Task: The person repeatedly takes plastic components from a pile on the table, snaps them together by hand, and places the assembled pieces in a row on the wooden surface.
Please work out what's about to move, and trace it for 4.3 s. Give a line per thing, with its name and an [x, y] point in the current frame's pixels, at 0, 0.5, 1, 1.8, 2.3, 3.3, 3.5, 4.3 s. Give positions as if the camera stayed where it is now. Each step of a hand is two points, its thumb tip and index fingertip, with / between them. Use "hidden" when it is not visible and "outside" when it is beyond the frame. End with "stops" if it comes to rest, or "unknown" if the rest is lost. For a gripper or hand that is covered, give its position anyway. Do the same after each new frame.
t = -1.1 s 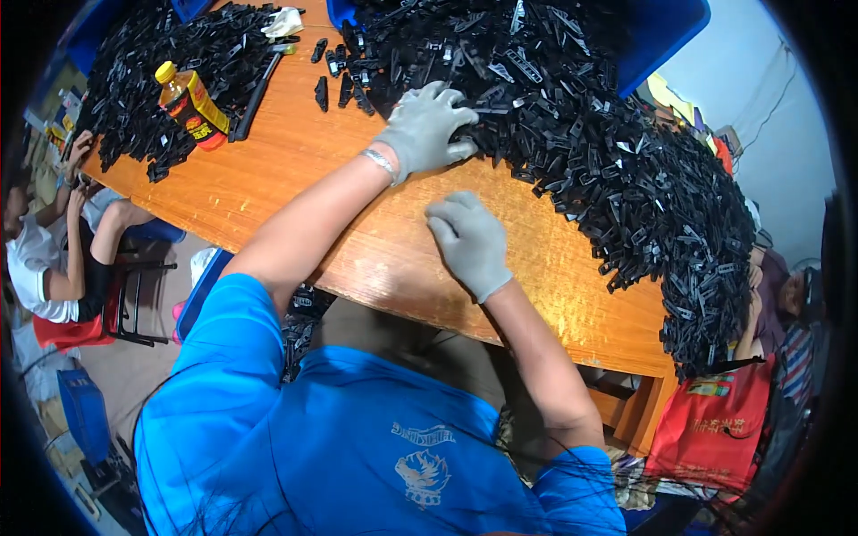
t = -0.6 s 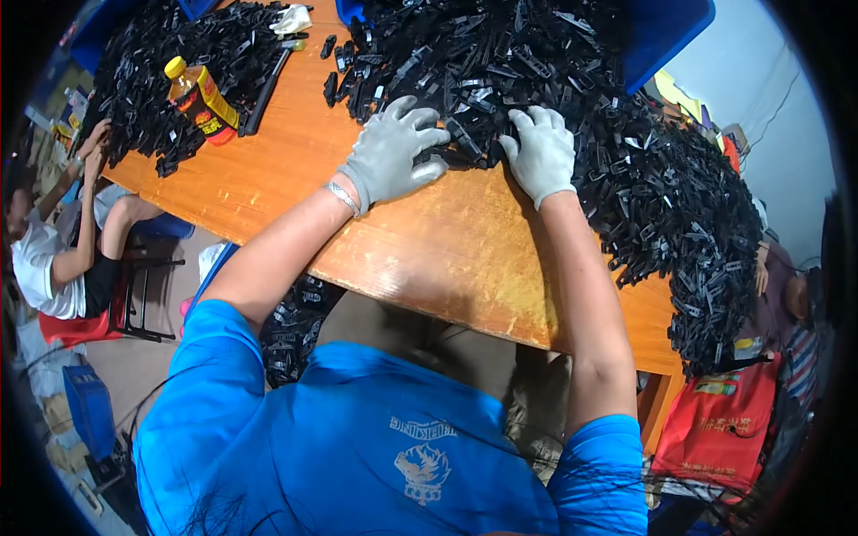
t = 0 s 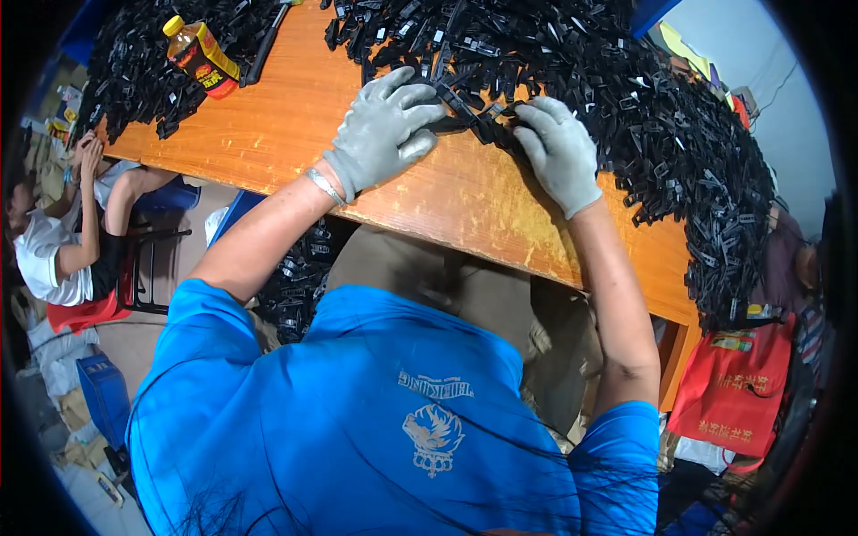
long black plastic buckle base: hidden hidden hidden [429, 187] [427, 193] [414, 195] [411, 195] [471, 193]
small black plastic cap: [449, 126] [453, 142] [456, 167] [463, 146] stops
left hand: [427, 138]/[439, 111] [434, 151]/[434, 140] [436, 195]/[447, 176] [416, 180]/[434, 168] [412, 202]/[410, 184] [493, 197]/[496, 161] [540, 186]/[541, 156] [469, 202]/[481, 180]
right hand: [519, 130]/[522, 111] [519, 161]/[520, 145] [508, 176]/[504, 163] [519, 169]/[507, 163] [469, 199]/[476, 185] [567, 109]/[559, 101] [570, 103]/[559, 96] [498, 199]/[492, 187]

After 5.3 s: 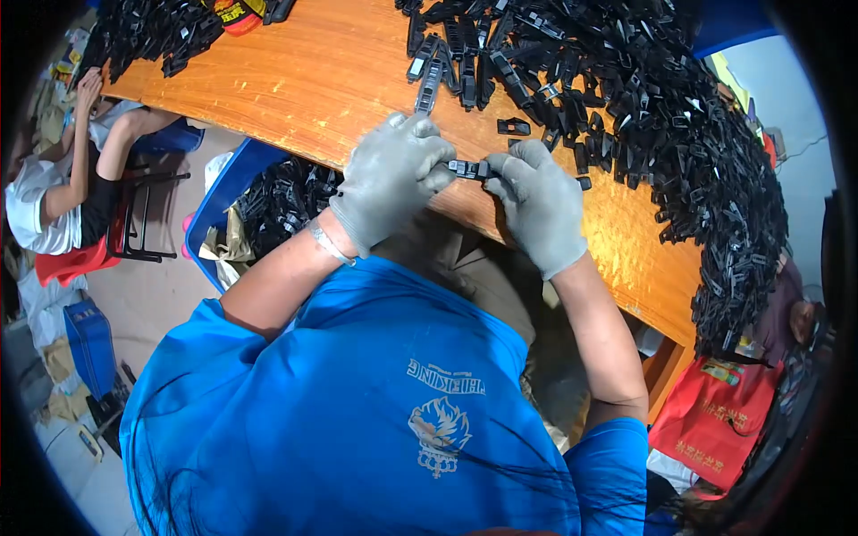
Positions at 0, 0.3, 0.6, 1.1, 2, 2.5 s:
long black plastic buckle base: [460, 169] [385, 177] hidden hidden hidden hidden
small black plastic cap: [481, 170] [404, 180] hidden hidden hidden hidden
long black plastic buckle base: [429, 87] [429, 87] [429, 87] [424, 93] [435, 138] [408, 138]
small black plastic cap: hidden [521, 157] [517, 147] [499, 144] [463, 138] hidden
left hand: [449, 172]/[445, 159] [379, 189]/[379, 168] [403, 114]/[393, 82] [406, 101]/[413, 67] [417, 148]/[417, 129] [400, 149]/[401, 132]
right hand: [489, 181]/[491, 171] [419, 190]/[418, 179] [507, 162]/[521, 149] [524, 185]/[515, 175] [471, 152]/[473, 133] [416, 155]/[418, 139]

